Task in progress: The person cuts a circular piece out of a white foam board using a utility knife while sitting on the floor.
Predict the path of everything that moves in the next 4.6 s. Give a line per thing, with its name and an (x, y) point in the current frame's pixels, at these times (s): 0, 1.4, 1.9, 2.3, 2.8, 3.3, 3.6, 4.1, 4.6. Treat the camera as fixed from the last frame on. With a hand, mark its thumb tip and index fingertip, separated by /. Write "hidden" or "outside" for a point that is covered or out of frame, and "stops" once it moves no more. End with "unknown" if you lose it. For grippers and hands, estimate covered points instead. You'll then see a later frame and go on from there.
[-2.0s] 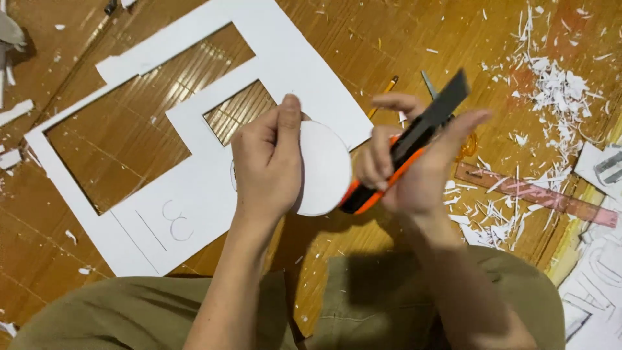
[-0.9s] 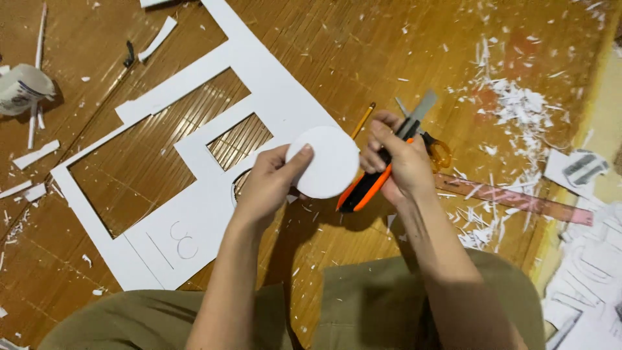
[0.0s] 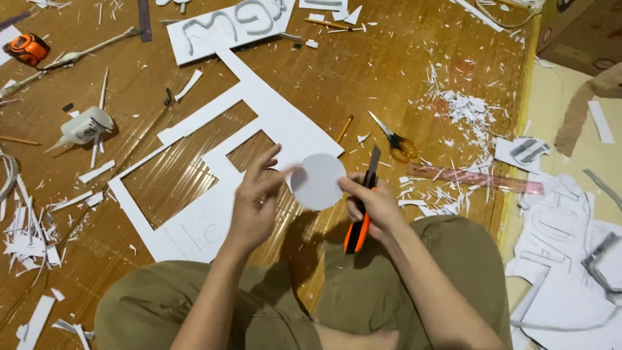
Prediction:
white foam circle: (318, 182) (314, 162) (320, 189) (300, 180) (289, 185) (292, 187) stops
orange and black utility knife: (363, 206) (369, 184) (371, 191) (373, 177) (331, 197) stops
left hand: (278, 182)/(300, 166) (309, 188)/(312, 163) (289, 168)/(286, 135) (303, 162)/(298, 159) (276, 152)/(282, 163) (283, 152)/(291, 164) (290, 154)/(296, 168) stops
right hand: (341, 179)/(344, 179) (360, 160)/(349, 169) (344, 195)/(353, 191) (365, 156)/(361, 179) (319, 193)/(326, 200) (318, 195)/(330, 205) stops

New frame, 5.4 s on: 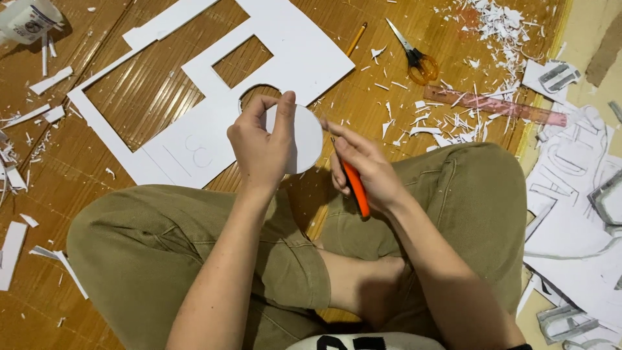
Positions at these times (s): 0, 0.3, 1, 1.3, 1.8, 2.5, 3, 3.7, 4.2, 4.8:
white foam circle: (299, 139) (297, 139) (299, 144) (298, 155) (295, 157) (293, 160) (290, 161) (287, 169) (287, 174) (289, 176)
orange and black utility knife: (349, 173) (346, 173) (351, 168) (350, 157) (349, 158) (350, 159) (347, 162) (346, 167) (347, 172) (342, 172)
left hand: (288, 94)/(290, 114) (288, 91)/(286, 111) (288, 91)/(293, 114) (298, 97)/(296, 129) (298, 99)/(299, 136) (297, 97)/(296, 138) (296, 100)/(294, 139) (296, 104)/(295, 145) (299, 106)/(290, 152) (301, 106)/(293, 155)
right hand: (340, 138)/(321, 121) (338, 140)/(319, 123) (343, 134)/(320, 112) (333, 154)/(320, 122) (335, 157)/(320, 129) (337, 161)/(320, 136) (331, 162)/(315, 133) (329, 168)/(309, 138) (332, 175)/(309, 136) (330, 175)/(308, 142)

